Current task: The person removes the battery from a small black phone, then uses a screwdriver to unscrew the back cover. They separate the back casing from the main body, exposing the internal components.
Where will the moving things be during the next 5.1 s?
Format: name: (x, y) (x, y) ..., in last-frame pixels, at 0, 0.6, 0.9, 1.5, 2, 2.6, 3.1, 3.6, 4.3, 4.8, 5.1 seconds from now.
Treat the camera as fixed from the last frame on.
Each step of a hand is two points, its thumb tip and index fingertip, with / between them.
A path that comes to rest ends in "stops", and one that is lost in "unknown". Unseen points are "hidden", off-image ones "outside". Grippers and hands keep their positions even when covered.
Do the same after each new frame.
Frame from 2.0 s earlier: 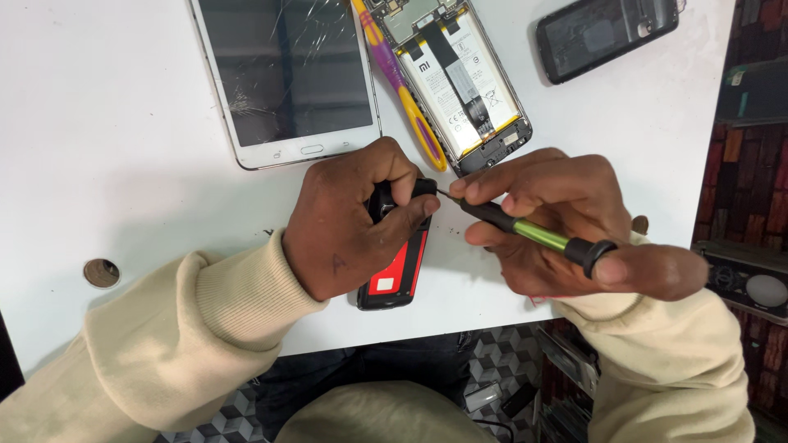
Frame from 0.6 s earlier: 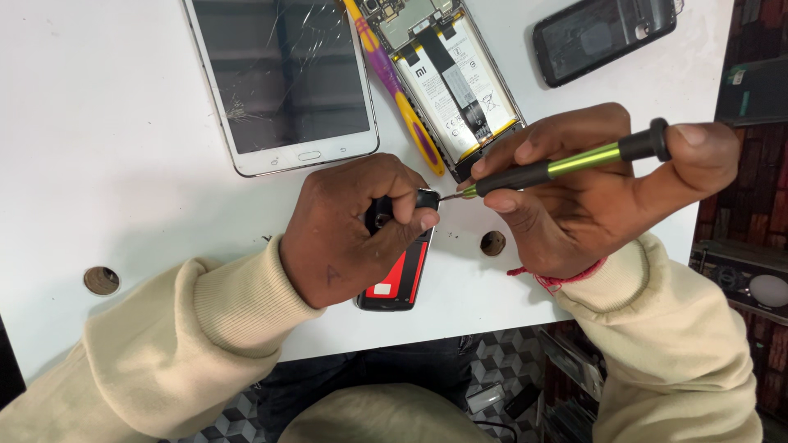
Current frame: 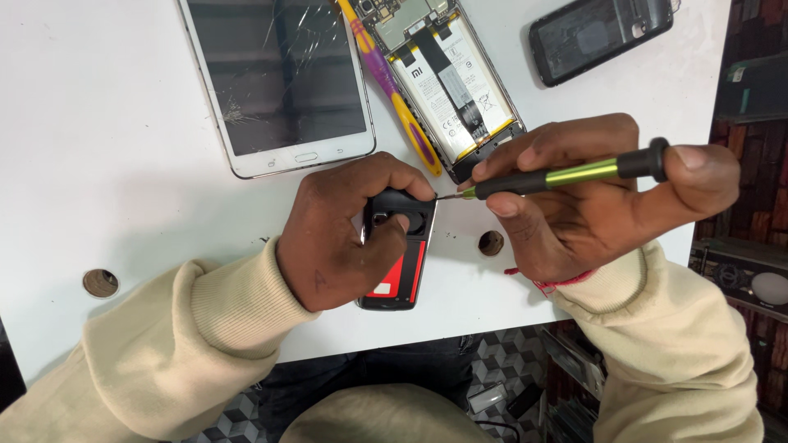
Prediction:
small black phone with red battery: (396, 250) (387, 252) (389, 251) (399, 247) (397, 245) (409, 247) (410, 259) (409, 264) stops
green and black screwdriver: (554, 177) (530, 201) (527, 211) (542, 165) (541, 202) (546, 140) (553, 174) (544, 195) (530, 222) (528, 219) (534, 209)
left hand: (392, 223)/(420, 194) (369, 231)/(429, 167) (368, 228)/(429, 168) (357, 233)/(422, 176) (359, 230)/(393, 153) (386, 232)/(415, 181) (425, 230)/(427, 169) (424, 234)/(424, 192) (423, 236)/(427, 196) (418, 233)/(428, 195) (421, 240)/(429, 195)
right hand: (490, 187)/(662, 148) (473, 216)/(559, 154) (470, 228)/(519, 179) (485, 191)/(599, 143) (486, 198)/(645, 185) (513, 165)/(641, 95) (490, 185)/(654, 153) (482, 197)/(630, 167) (495, 207)/(578, 184) (486, 224)/(602, 217) (496, 225)/(615, 172)

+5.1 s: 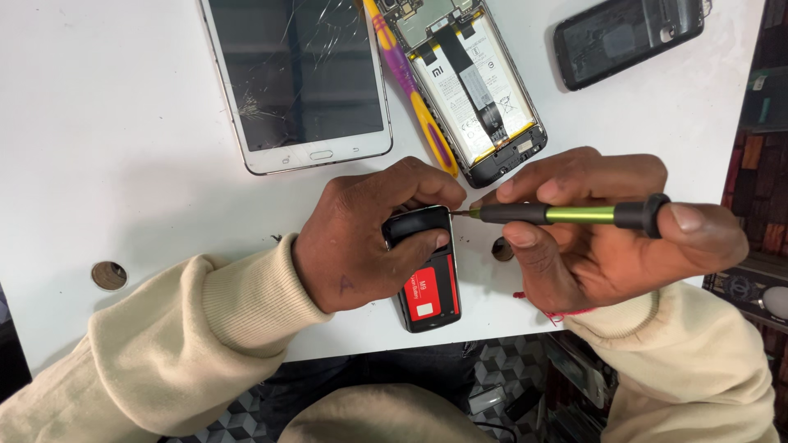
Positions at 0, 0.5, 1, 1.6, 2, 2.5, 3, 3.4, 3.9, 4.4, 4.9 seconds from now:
green and black screwdriver: (557, 214) (539, 225) (512, 249) (525, 232) (535, 221) (541, 164) (547, 172) (546, 180) (535, 214) (519, 205) (522, 204)
left hand: (438, 241)/(449, 197) (435, 239)/(449, 197) (434, 239)/(451, 194) (430, 239)/(455, 191) (430, 242)/(455, 193) (433, 241)/(459, 185) (435, 243)/(465, 188) (431, 242)/(462, 190) (431, 235)/(453, 200) (411, 225)/(450, 191) (425, 219)/(447, 179)
right hand: (514, 229)/(646, 181) (501, 230)/(629, 232) (459, 253)/(580, 287) (501, 240)/(587, 241) (491, 239)/(604, 214) (540, 181)/(608, 119) (544, 191)/(634, 138) (542, 197)/(638, 142) (521, 216)/(583, 188) (514, 219)/(601, 184) (511, 229)/(579, 187)

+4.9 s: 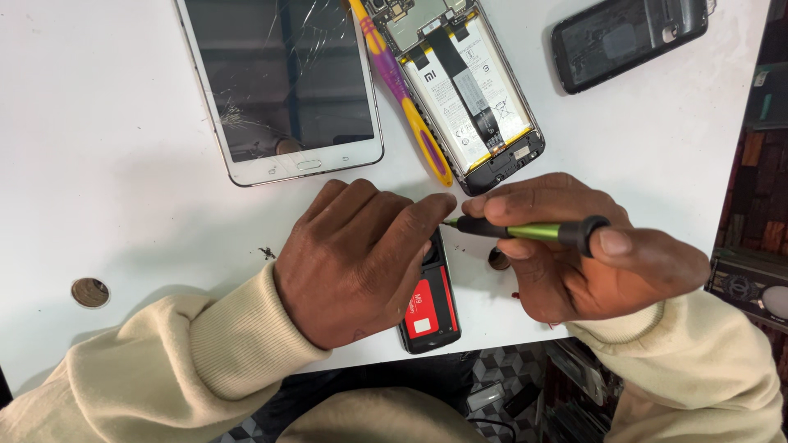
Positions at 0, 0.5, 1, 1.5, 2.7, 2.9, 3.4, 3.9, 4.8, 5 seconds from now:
small black phone with red battery: (421, 288) (423, 286) (414, 292) (413, 294) (435, 275) (439, 267) (439, 261) (452, 249) (443, 247) (444, 248)
green and black screwdriver: (518, 230) (536, 237) (515, 221) (505, 183) (539, 181) (549, 187) (574, 202) (598, 223) (556, 335) (523, 354)
left hand: (417, 237)/(440, 198) (425, 240)/(448, 203) (426, 253)/(439, 220) (459, 288)/(394, 219) (434, 330)/(423, 219) (417, 299)/(429, 220) (420, 282)/(438, 215) (417, 272)/(427, 224) (419, 264)/(432, 228) (423, 265)/(434, 228)
right hand: (507, 249)/(580, 223) (518, 253)/(605, 230) (503, 239)/(568, 183) (499, 196)/(548, 134) (526, 185)/(622, 136) (541, 187)/(641, 144) (557, 214)/(666, 188) (586, 242)/(708, 242) (515, 311)/(560, 319) (479, 326)/(505, 308)

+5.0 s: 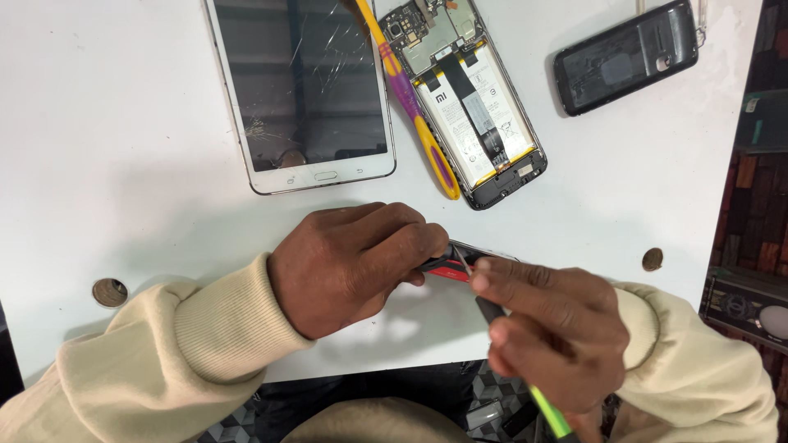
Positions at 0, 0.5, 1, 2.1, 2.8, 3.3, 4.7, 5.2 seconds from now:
small black phone with red battery: (446, 258) (444, 267) (450, 287) stops
green and black screwdriver: (520, 364) (579, 334) (604, 328) (553, 361) (556, 368) (561, 362) (557, 343) (558, 331)
left hand: (425, 274)/(436, 238) (433, 308)/(449, 220) (440, 335)/(460, 227) (437, 333)/(464, 228) (433, 326)/(458, 231) (431, 325)/(458, 230) (431, 319)/(459, 227) (430, 316)/(458, 225)
right hand: (477, 335)/(503, 319) (539, 273)/(551, 214) (552, 265)/(525, 236) (503, 331)/(581, 325) (532, 344)/(607, 379) (536, 348)/(632, 420) (539, 338)/(563, 340) (527, 315)/(568, 357)

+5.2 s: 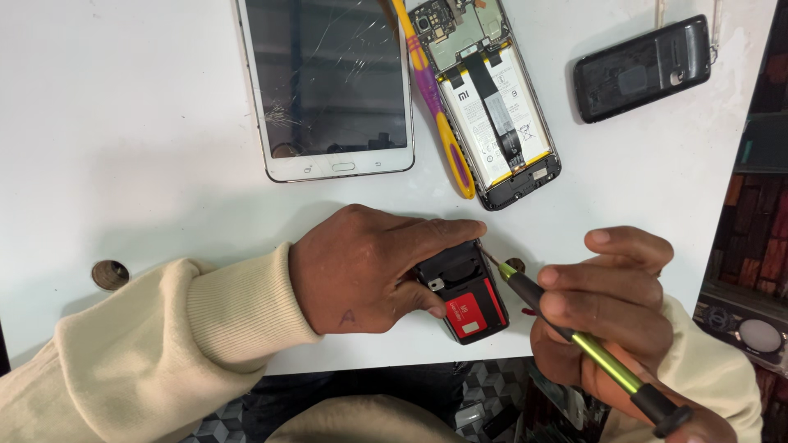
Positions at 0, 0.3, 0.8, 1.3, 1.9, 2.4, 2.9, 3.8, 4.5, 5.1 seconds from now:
small black phone with red battery: (463, 290) (463, 291) (464, 292) (464, 294) (465, 294) (463, 297) (463, 298) (462, 296) (464, 286) (427, 212)
green and black screwdriver: (576, 335) (582, 322) (571, 316) (574, 318) (576, 309) (587, 300) (584, 298) (575, 321) (624, 288) (545, 304)
left hand: (441, 314)/(476, 225) (441, 312)/(476, 222) (443, 313)/(475, 220) (439, 319)/(473, 227) (440, 323)/(475, 224) (440, 326)/(474, 227) (442, 328)/(474, 228) (440, 321)/(473, 227) (445, 315)/(480, 217) (403, 175)/(400, 150)
right hand: (542, 318)/(589, 361) (524, 307)/(604, 293) (510, 304)/(579, 300) (529, 310)/(595, 308) (538, 298)/(570, 289) (546, 302)/(583, 271) (543, 308)/(599, 274) (529, 333)/(624, 340) (551, 275)/(592, 226) (516, 312)/(619, 312)

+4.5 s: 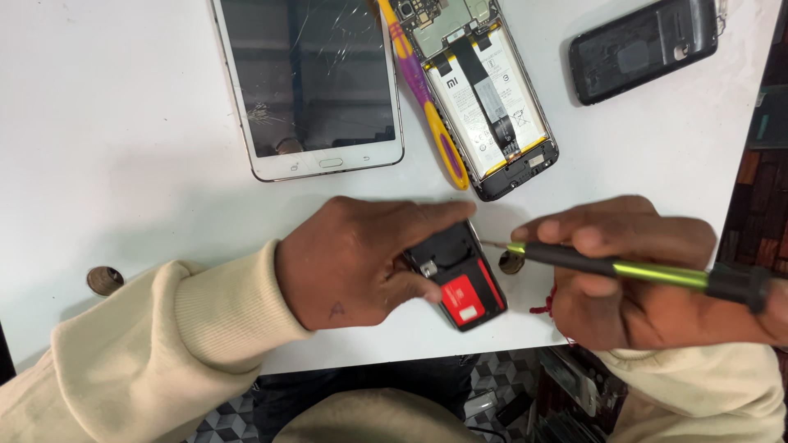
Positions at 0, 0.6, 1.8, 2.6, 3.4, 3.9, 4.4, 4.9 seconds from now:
small black phone with red battery: (456, 274) (413, 202) (415, 203) (414, 206) (408, 215) (405, 215) (404, 215) (417, 213)
green and black screwdriver: (616, 268) (534, 289) (521, 309) (507, 315) (523, 304) (517, 307) (513, 309) (526, 309)
left hand: (438, 305)/(468, 204) (386, 165)/(381, 140) (387, 160)/(388, 127) (390, 162)/(388, 127) (386, 165)/(388, 131) (386, 166)/(387, 133) (384, 168)/(386, 135) (393, 164)/(396, 130)
right hand: (543, 260)/(579, 206) (510, 299)/(604, 292) (488, 313)/(574, 341) (556, 355)/(489, 291) (458, 312)/(559, 310) (504, 296)/(582, 318) (503, 305)/(570, 326) (493, 303)/(598, 324)

